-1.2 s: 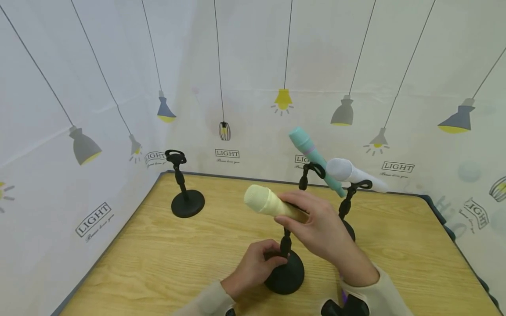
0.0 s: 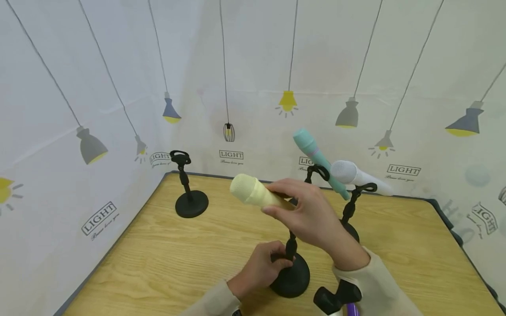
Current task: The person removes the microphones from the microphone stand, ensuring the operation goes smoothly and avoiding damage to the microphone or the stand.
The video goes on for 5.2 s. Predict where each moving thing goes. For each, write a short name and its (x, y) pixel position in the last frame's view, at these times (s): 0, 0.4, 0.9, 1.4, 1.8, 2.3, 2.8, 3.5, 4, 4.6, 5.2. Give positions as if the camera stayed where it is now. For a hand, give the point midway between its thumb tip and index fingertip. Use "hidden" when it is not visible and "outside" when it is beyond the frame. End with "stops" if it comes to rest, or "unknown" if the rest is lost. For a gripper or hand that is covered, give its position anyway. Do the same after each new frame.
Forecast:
pale yellow microphone: (272, 200) (266, 196) (257, 193) (248, 189) (236, 184) (233, 180) (231, 179) (259, 188) (280, 196) (302, 207) (326, 219)
right hand: (264, 197) (258, 195) (250, 192) (241, 189) (230, 184) (229, 182) (228, 180) (252, 188) (272, 195) (293, 202) (319, 214)

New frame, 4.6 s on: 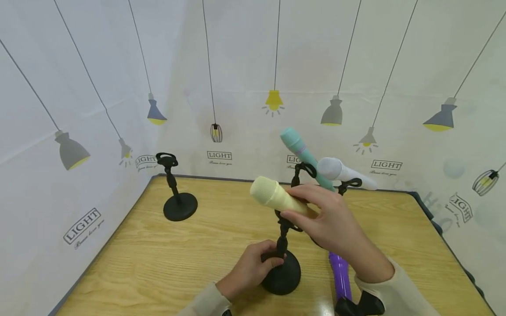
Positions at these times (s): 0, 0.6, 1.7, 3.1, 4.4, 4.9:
pale yellow microphone: (289, 205) (313, 216) (358, 260) (361, 280) stops
right hand: (281, 200) (306, 211) (346, 237) (354, 259) (340, 248) (305, 244)

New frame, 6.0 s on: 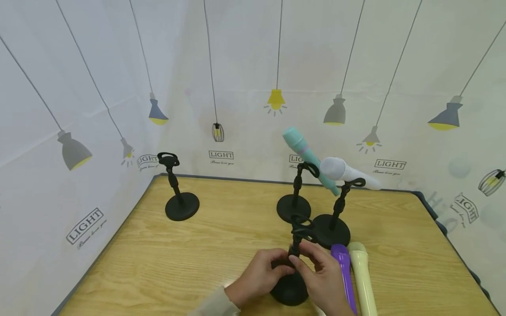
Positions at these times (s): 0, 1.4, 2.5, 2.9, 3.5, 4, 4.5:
black microphone stand: (293, 258) (293, 258) (293, 258) (294, 258) (294, 258) (293, 258) (284, 250)
left hand: (296, 259) (296, 259) (296, 259) (296, 259) (296, 259) (296, 259) (287, 251)
right hand: (289, 244) (298, 244) (318, 222) (307, 216) (305, 224) (305, 225) (302, 222)

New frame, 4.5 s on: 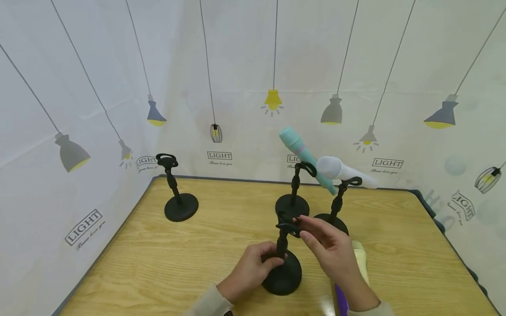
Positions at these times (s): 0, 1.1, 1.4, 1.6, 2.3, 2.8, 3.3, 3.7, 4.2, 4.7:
black microphone stand: (282, 249) (249, 217) (239, 208) (234, 203) (217, 193) (209, 189) stops
left hand: (285, 251) (254, 219) (245, 211) (239, 207) (223, 197) (215, 193) (212, 194) (212, 198) (257, 209) (298, 213)
right hand: (299, 221) (264, 212) (255, 209) (252, 209) (239, 215) (238, 217) (240, 218) (251, 215) (276, 209) (307, 204)

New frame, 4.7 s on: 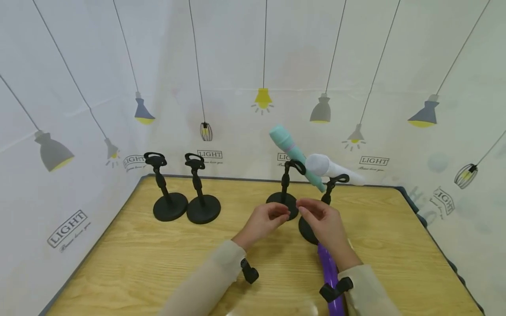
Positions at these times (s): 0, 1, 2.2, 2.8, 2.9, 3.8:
white microphone: (334, 169) (335, 170) (322, 174) (300, 179) (298, 180) (285, 205)
black microphone stand: (324, 205) (323, 208) (311, 211) (297, 218) (295, 221) (285, 242)
left hand: (288, 210) (324, 206) (312, 209) (298, 217) (297, 219) (287, 240)
right hand: (297, 202) (324, 192) (322, 191) (316, 193) (315, 192) (291, 200)

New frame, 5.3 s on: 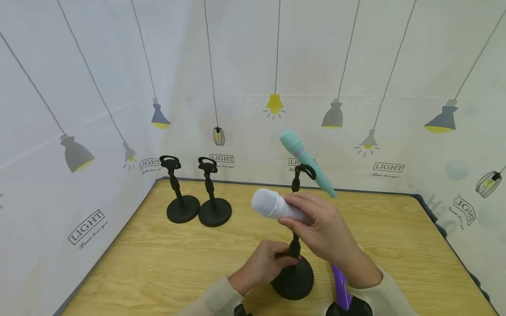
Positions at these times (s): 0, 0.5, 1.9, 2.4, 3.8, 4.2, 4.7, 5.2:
white microphone: (293, 212) (283, 206) (246, 186) (234, 187) (282, 193) (308, 198) (326, 213) (346, 234)
right hand: (281, 208) (271, 203) (237, 184) (226, 186) (271, 192) (299, 194) (316, 203) (331, 215)

